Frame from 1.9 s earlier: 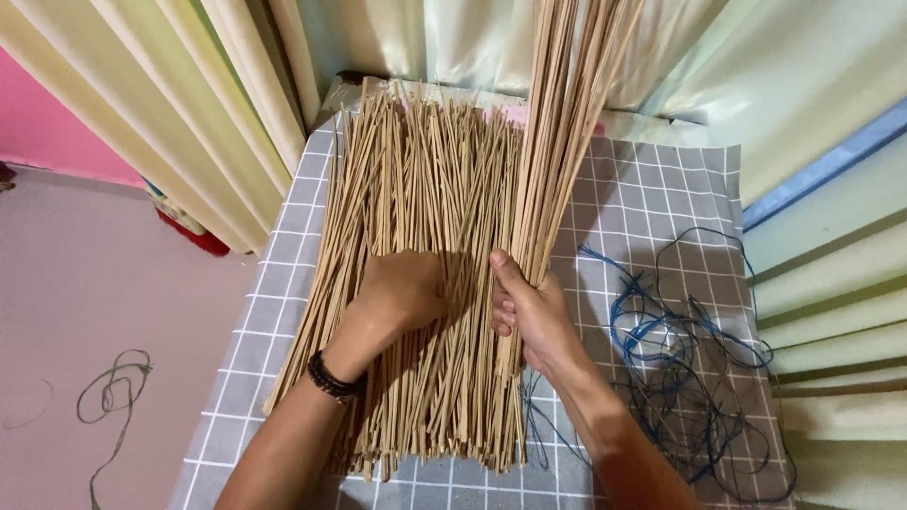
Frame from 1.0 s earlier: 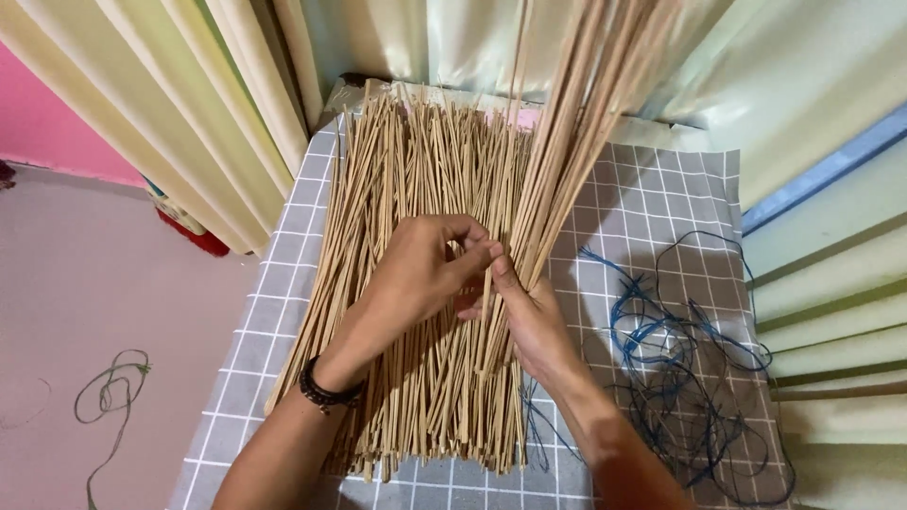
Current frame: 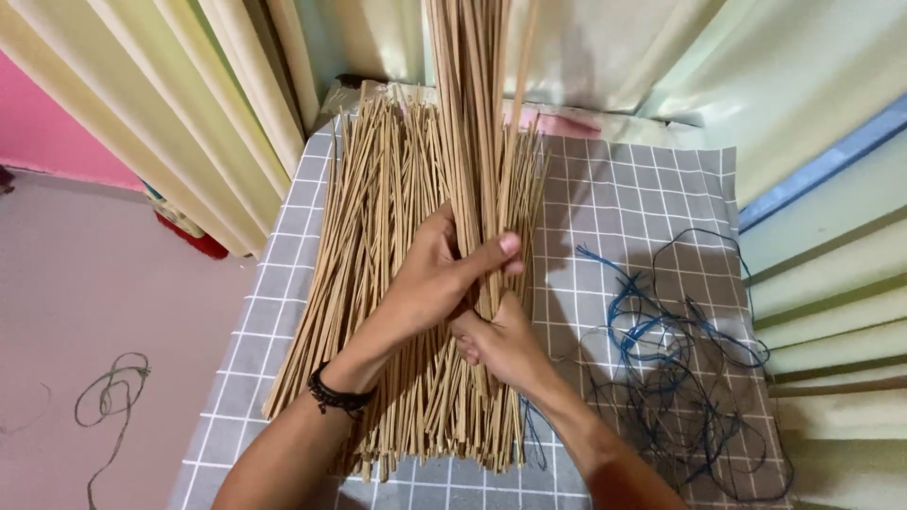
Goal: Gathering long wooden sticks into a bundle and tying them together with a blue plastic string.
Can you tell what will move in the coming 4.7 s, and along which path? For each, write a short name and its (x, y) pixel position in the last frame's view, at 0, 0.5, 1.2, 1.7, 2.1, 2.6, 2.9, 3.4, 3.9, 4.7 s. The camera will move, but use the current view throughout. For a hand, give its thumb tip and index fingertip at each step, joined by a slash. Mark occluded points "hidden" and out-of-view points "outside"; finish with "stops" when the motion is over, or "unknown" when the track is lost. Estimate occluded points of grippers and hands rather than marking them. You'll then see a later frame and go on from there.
bundle of long wooden sticks: (475, 125) (424, 115) (527, 115) (695, 122) (704, 129) (650, 110) (614, 109) (606, 119) (554, 122) (487, 120)
single thin wooden stick: hidden hidden hidden hidden hidden hidden hidden (477, 173) (500, 124) hidden
left hand: (519, 257)/(507, 234) (474, 213)/(481, 212) (543, 296)/(524, 276) (511, 242)/(509, 182) (493, 236)/(505, 208) (459, 320)/(440, 314) (451, 312)/(436, 306) (433, 274)/(443, 285) (472, 253)/(490, 251) (514, 250)/(464, 200)
right hand: (442, 303)/(456, 334) (434, 324)/(442, 335) (492, 288)/(501, 286) (552, 243)/(566, 260) (548, 251)/(558, 266) (560, 216)/(562, 254) (556, 219)/(544, 256) (538, 222)/(530, 260) (472, 246)/(484, 285) (445, 293)/(444, 316)

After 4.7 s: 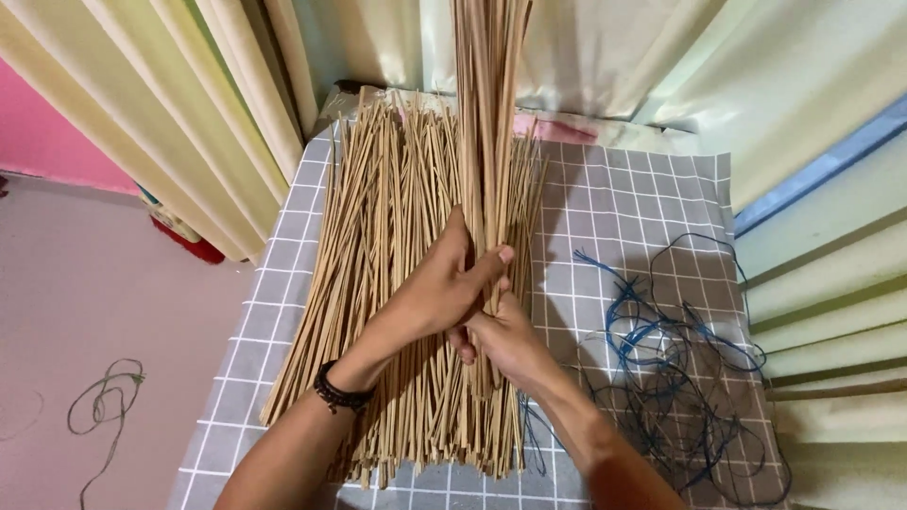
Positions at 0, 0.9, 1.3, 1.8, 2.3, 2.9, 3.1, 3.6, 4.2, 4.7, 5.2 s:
bundle of long wooden sticks: (488, 125) (590, 133) (600, 132) (422, 123) (304, 163) (301, 151) (291, 177) (254, 226) (264, 235) (294, 241) (299, 230)
left hand: (515, 255)/(464, 204) (441, 301)/(402, 301) (407, 306)/(401, 310) (562, 318)/(573, 288) (477, 289)/(487, 295) (484, 273)/(466, 291) (479, 273)/(463, 293) (461, 270)/(439, 291) (445, 283)/(434, 293) (495, 305)/(471, 316) (500, 300)/(484, 312)
right hand: (446, 298)/(444, 321) (511, 246)/(524, 273) (508, 256)/(536, 292) (471, 293)/(492, 287) (494, 335)/(499, 333) (483, 325)/(489, 318) (491, 323)/(504, 330) (505, 318)/(523, 314) (508, 319)/(515, 312) (501, 343)/(525, 339) (604, 262)/(534, 274)

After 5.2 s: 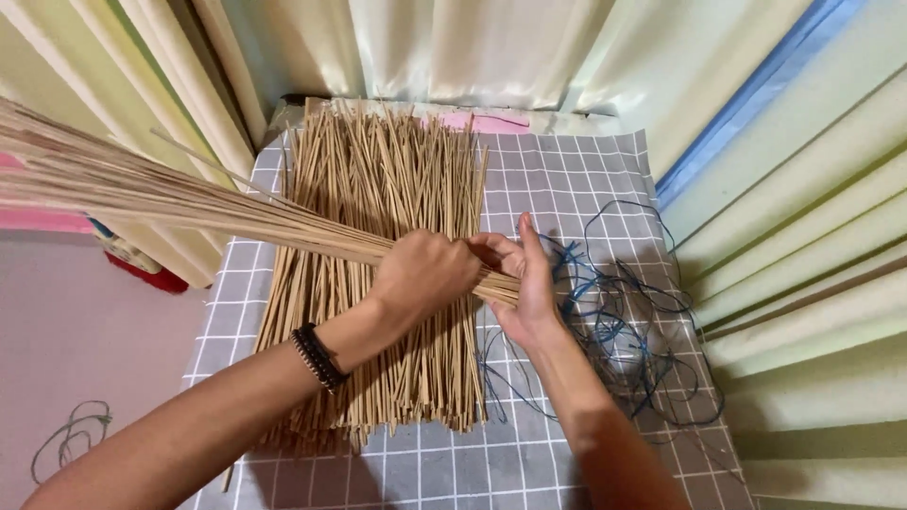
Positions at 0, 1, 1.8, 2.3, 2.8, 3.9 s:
bundle of long wooden sticks: (248, 217) (213, 184) (223, 213) (247, 191) (311, 188) (369, 218)
single thin wooden stick: hidden hidden hidden (423, 183) (408, 202) hidden
left hand: (443, 265)/(430, 277) (384, 235)/(362, 247) (371, 270)/(354, 284) (387, 273)/(373, 290) (439, 293)/(435, 299) (467, 335)/(474, 336)
right hand: (530, 220)/(473, 241) (408, 320)/(425, 334) (426, 310)/(439, 320) (470, 268)/(455, 273) (459, 278)/(448, 262) (458, 289)/(444, 282)

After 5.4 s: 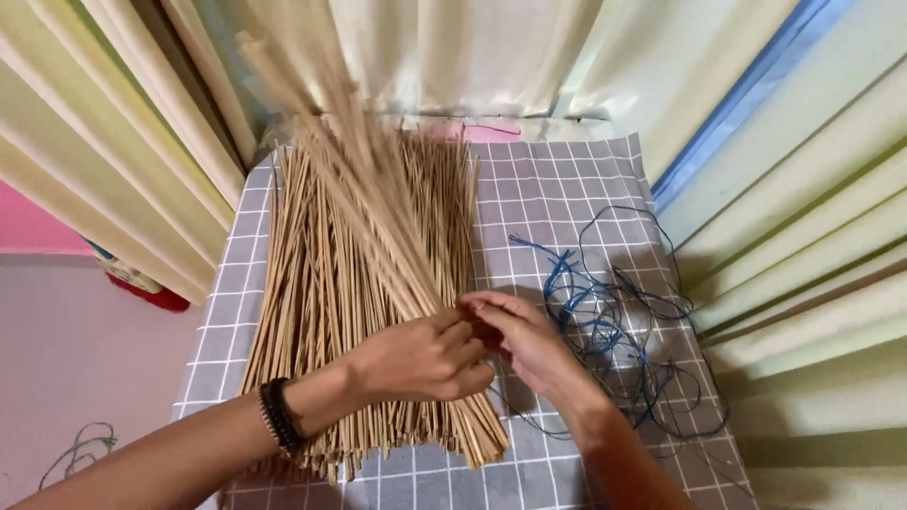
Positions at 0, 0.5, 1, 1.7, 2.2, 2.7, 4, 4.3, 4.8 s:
bundle of long wooden sticks: (385, 248) (297, 245) (267, 270) (253, 277) (245, 299) (257, 288) (234, 302) (233, 305) (257, 295)
blue plastic string: (651, 217) (651, 217) (651, 217) (651, 217) (651, 217) (651, 217) (653, 220) (596, 206) (602, 71)
left hand: (456, 356)/(473, 360) (431, 326)/(423, 338) (428, 316)/(418, 330) (424, 320)/(404, 314) (421, 301)/(404, 312) (418, 300)/(406, 308) (389, 299)/(372, 302) (385, 294)/(372, 303) (392, 271)/(378, 278)
right hand: (478, 310)/(460, 301) (458, 370)/(450, 286) (441, 355)/(447, 332) (474, 341)/(474, 331) (459, 316)/(464, 299) (552, 244)/(480, 263) (581, 215)/(597, 234) (604, 151)/(599, 155) (580, 45)/(570, 69)

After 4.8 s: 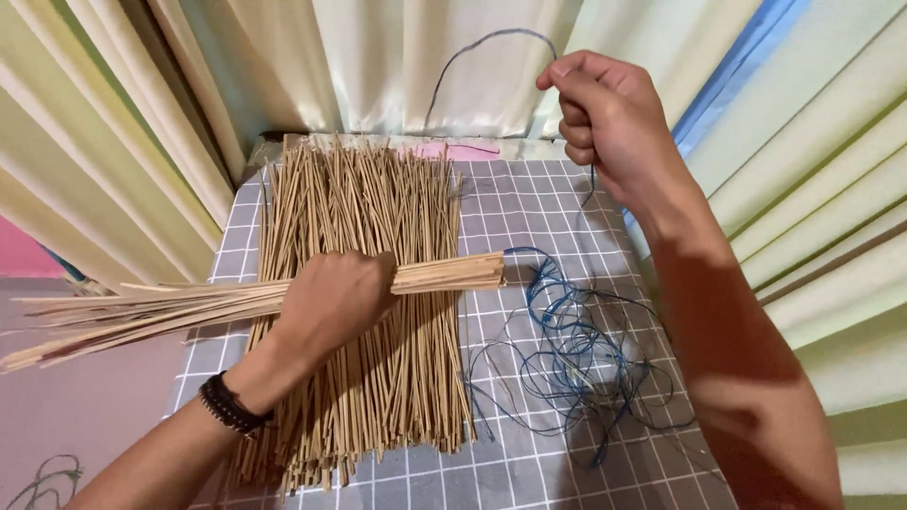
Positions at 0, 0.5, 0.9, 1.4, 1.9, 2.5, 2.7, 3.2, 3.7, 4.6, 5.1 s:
bundle of long wooden sticks: (255, 300) (319, 269) (340, 298) (321, 299) (323, 306) (319, 299) (316, 291) (276, 308) (286, 317) (244, 308) (244, 313)
blue plastic string: (574, 92) (542, 218) (527, 218) (700, 151) (460, 262) (479, 298) (468, 283) (455, 327) (458, 322) (447, 300) (460, 329)
left hand: (385, 276)/(372, 283) (389, 264)/(405, 208) (412, 304)/(438, 273) (372, 302)/(420, 285) (379, 316)/(404, 285) (387, 309)/(404, 281) (395, 296)/(402, 264) (447, 331)/(420, 274) (472, 363)/(442, 312) (453, 311)/(424, 272) (436, 327)/(426, 319)
right hand: (554, 70)/(546, 90) (525, 225)/(511, 236) (543, 219)/(530, 235) (839, 94)/(832, 111) (617, 239)/(652, 202) (486, 298)/(496, 266) (505, 285)/(492, 303) (470, 343)/(489, 356) (465, 322)/(471, 321) (462, 334)/(447, 326) (479, 321)/(471, 325)

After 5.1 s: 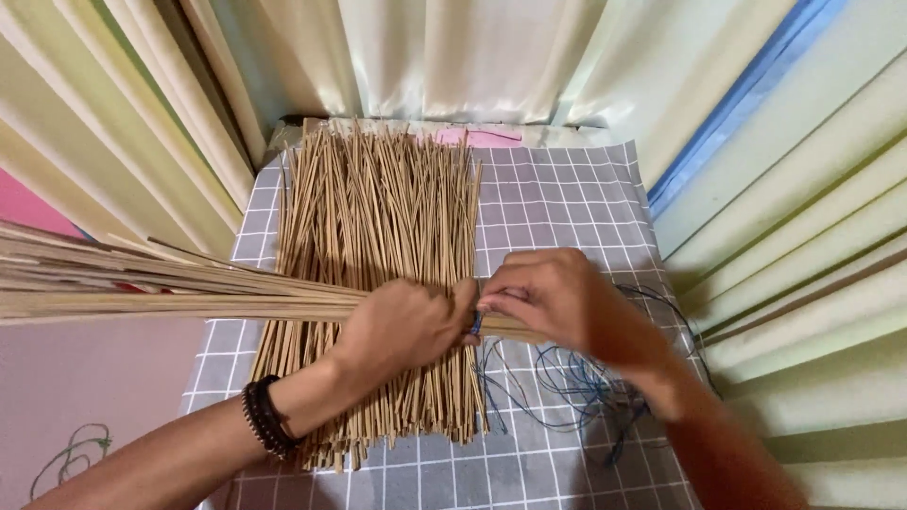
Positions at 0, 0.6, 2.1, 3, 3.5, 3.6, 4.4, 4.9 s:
blue plastic string: (478, 320) (472, 309) (459, 300) (475, 313) (462, 305) (468, 310) (470, 326) (464, 303)
left hand: (453, 316)/(443, 308) (470, 322)/(441, 294) (426, 295)/(431, 278) (459, 301)/(447, 293) (454, 306)/(431, 287) (463, 312)/(436, 294) (464, 321)/(445, 307) (452, 296)/(435, 282)
right hand: (497, 312)/(489, 316) (470, 324)/(466, 332) (470, 337)/(453, 340) (463, 302)/(461, 305) (472, 340)/(461, 330) (484, 337)/(474, 340) (450, 336)/(446, 334) (482, 352)/(470, 338)

